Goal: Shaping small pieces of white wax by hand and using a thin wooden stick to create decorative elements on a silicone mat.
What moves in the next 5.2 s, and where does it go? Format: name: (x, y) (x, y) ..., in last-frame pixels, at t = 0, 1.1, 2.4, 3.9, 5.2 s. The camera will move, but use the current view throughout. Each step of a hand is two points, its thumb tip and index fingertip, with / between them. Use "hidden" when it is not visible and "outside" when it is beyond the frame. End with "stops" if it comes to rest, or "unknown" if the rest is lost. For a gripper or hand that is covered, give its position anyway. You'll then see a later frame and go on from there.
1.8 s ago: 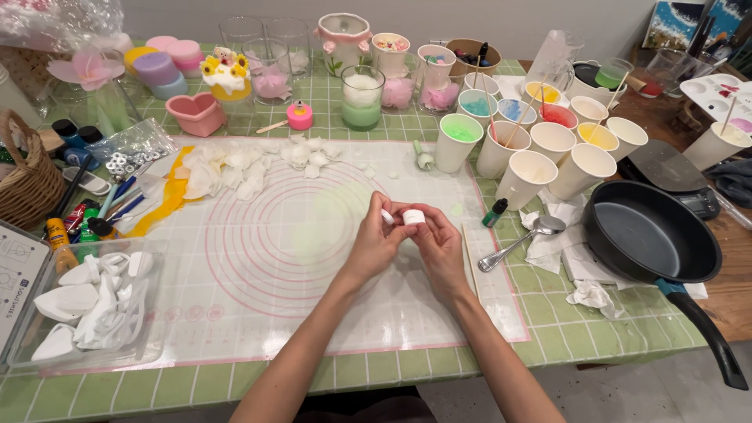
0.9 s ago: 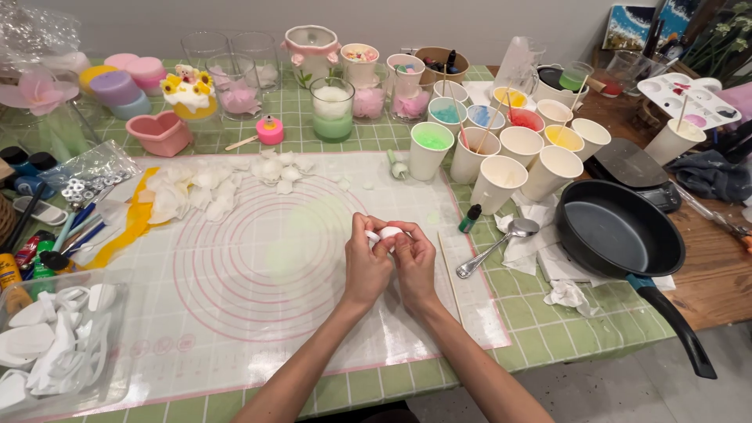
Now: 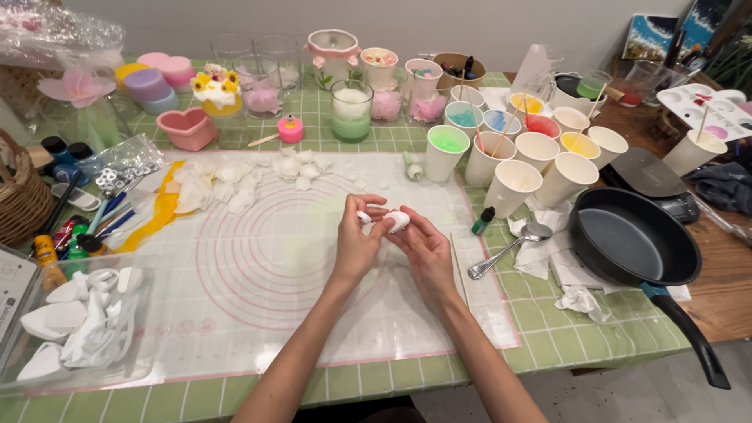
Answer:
white petal-shaped ring cutter: (363, 217) (368, 224) (363, 220) (346, 208) hidden
white petal press mold, concave half: (401, 220) (415, 220) hidden (420, 244) (432, 233)
white petal press mold, convex half: (395, 221) (410, 288) stops
thin white wax petal: hidden (413, 219) (388, 230) (370, 214) hidden
left hand: (389, 218)/(374, 208) (391, 227)/(377, 220) (385, 226)/(366, 216) (368, 209)/(351, 203) (412, 302)/(406, 280)
right hand: (411, 227)/(401, 208) (422, 225)/(415, 210) (393, 240)/(393, 232) (396, 234)/(400, 227) (444, 215)/(430, 212)

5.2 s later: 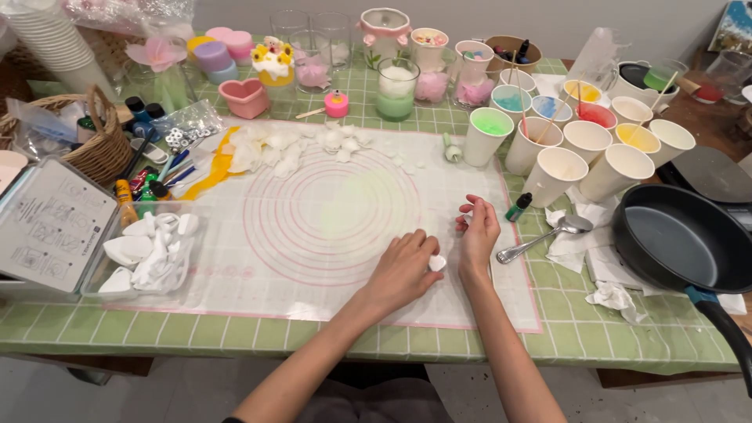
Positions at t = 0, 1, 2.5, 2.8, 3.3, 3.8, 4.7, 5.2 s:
white petal-shaped ring cutter: hidden (386, 242) (358, 244) (357, 245) (362, 247) (361, 247) hidden hidden
left hand: (438, 281)/(434, 259) (388, 258)/(394, 235) (360, 256)/(352, 243) (361, 258)/(350, 243) (359, 252)/(357, 242) (359, 249)/(353, 251) (358, 250)/(347, 254) (355, 244)/(361, 238)
right hand: (480, 201)/(467, 198) (480, 201)/(464, 199) (381, 254)/(372, 246) (376, 256)/(366, 247) (374, 256)/(371, 253) (380, 253)/(369, 246) (373, 269)/(377, 270) (387, 273)/(379, 250)

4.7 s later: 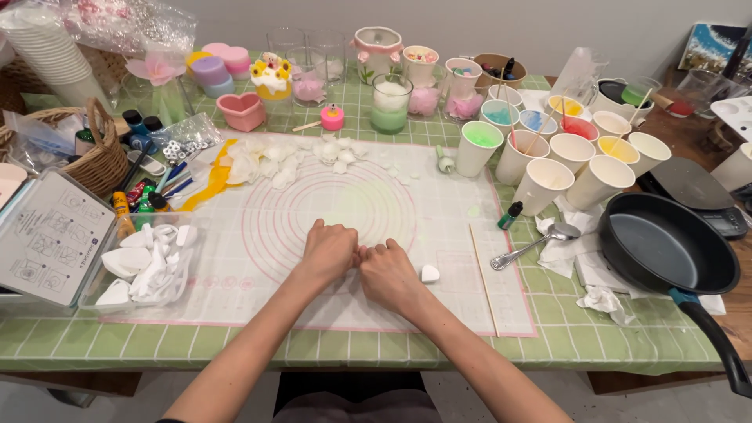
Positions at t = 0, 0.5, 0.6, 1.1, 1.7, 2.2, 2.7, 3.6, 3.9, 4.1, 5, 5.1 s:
white petal-shaped ring cutter: hidden hidden hidden hidden (365, 235) (396, 239) (399, 238) (416, 198) (396, 193) (396, 196) (393, 210) (393, 210)
white petal press mold, concave half: hidden hidden hidden hidden (404, 270) (424, 265) (427, 265) (444, 221) (440, 223) (437, 224) (419, 213) (417, 213)
left hand: (357, 256)/(347, 259) (354, 250)/(360, 243) (355, 255)/(359, 244) (355, 255)/(361, 249) (354, 242)/(356, 235) (387, 248)/(394, 248) (394, 243)/(406, 248) (411, 202)/(413, 205) (385, 187)/(390, 179) (405, 192)/(416, 195) (412, 217)/(408, 217) (411, 216)/(407, 216)
right hand: (372, 274)/(376, 275) (386, 277)/(378, 254) (379, 284)/(378, 264) (366, 303)/(377, 266) (373, 273)/(381, 230) (398, 255)/(402, 236) (401, 255)/(404, 235) (425, 207)/(418, 206) (436, 206)/(427, 206) (433, 206)/(424, 206) (428, 209)/(415, 202) (428, 209)/(415, 201)

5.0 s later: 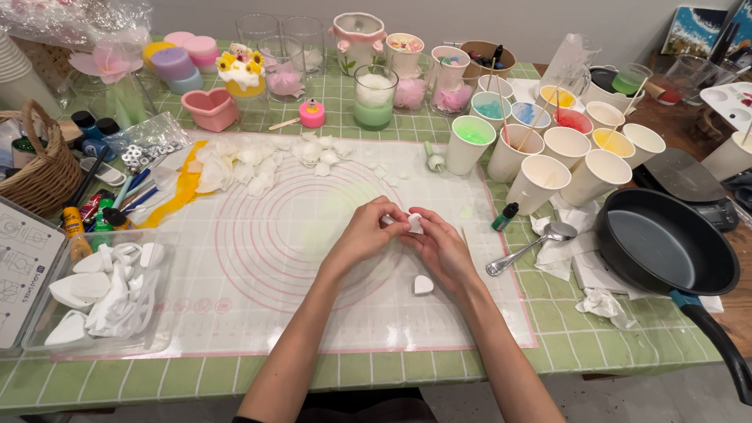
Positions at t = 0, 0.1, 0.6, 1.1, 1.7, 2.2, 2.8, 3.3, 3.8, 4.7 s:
white petal-shaped ring cutter: (387, 219) (386, 219) (389, 219) hidden hidden (392, 296) stops
white petal press mold, convex half: (423, 284) (423, 284) (423, 284) (423, 284) (426, 287) (417, 217) (419, 214) (428, 218) (423, 219) (413, 209)
left hand: (408, 227)/(403, 227) (407, 226)/(402, 225) (406, 221)/(395, 217) (410, 297)/(409, 275) (425, 297)/(428, 283) (425, 226)/(422, 211) (424, 227)/(428, 210) (439, 231)/(437, 214) (435, 220)/(433, 211) (418, 208)/(423, 202)
right hand: (425, 218)/(410, 210) (425, 218)/(410, 209) (418, 223)/(410, 213) (433, 218)/(422, 200) (443, 217)/(425, 204) (441, 216)/(420, 206) (435, 217)/(421, 204) (432, 222)/(423, 208) (432, 217)/(419, 208) (430, 218)/(446, 185)

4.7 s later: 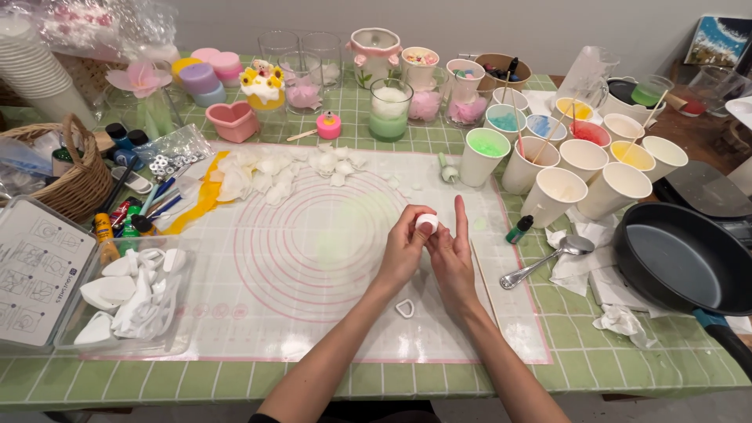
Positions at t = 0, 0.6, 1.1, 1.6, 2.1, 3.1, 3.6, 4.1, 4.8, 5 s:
white petal press mold, concave half: (428, 224) (427, 226) (431, 226) (435, 230) (441, 238) (449, 251) (450, 253) (455, 248) (461, 244) (463, 243)
white petal press mold, convex half: (425, 221) (424, 223) (424, 222) (404, 221) (388, 218) (393, 225) (397, 228) (346, 182) (391, 189) (441, 298)
thin white wax petal: hidden hidden hidden (432, 226) (417, 219) (422, 227) (423, 228) (364, 184) hidden hidden
left hand: (431, 221)/(436, 215) (427, 221)/(435, 218) (427, 228)/(425, 215) (425, 224)/(426, 215) (414, 219)/(411, 218) (419, 228)/(412, 228) (420, 229)/(413, 231) (364, 185)/(357, 184) (396, 198)/(394, 185) (445, 309)/(446, 286)
right hand: (442, 231)/(459, 198) (429, 235)/(434, 203) (433, 232)/(432, 209) (441, 232)/(437, 223) (457, 232)/(445, 225) (427, 239)/(437, 222) (431, 239)/(429, 231) (441, 229)/(438, 222) (465, 221)/(456, 215) (478, 219)/(467, 214)

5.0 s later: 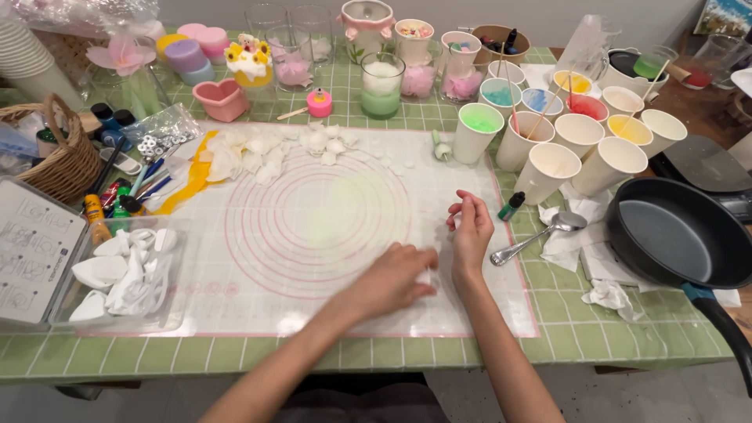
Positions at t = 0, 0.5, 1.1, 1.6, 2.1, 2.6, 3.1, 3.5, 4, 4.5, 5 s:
white petal-shaped ring cutter: (396, 286) (400, 283) (331, 245) (337, 247) (338, 248) (339, 252) (338, 250) hidden hidden hidden (330, 242)
white petal press mold, concave half: (453, 222) (457, 220) (455, 220) (420, 222) hidden hidden hidden hidden hidden hidden hidden
left hand: (431, 287)/(433, 265) (388, 299)/(406, 285) (340, 253)/(331, 245) (331, 248)/(329, 239) (334, 254)/(325, 246) (331, 254)/(329, 249) (332, 253)/(329, 251) (334, 252)/(331, 249) (336, 253)/(334, 242) (349, 254)/(332, 243) (331, 255)/(323, 244)
right hand: (468, 198)/(457, 193) (467, 198)/(454, 195) (465, 198)/(451, 195) (398, 216)/(391, 209) (354, 257)/(351, 258) (349, 259)/(364, 268) (347, 270)/(352, 273) (345, 271)/(354, 278) (369, 270)/(353, 253) (345, 280)/(352, 254) (343, 278)/(347, 245)

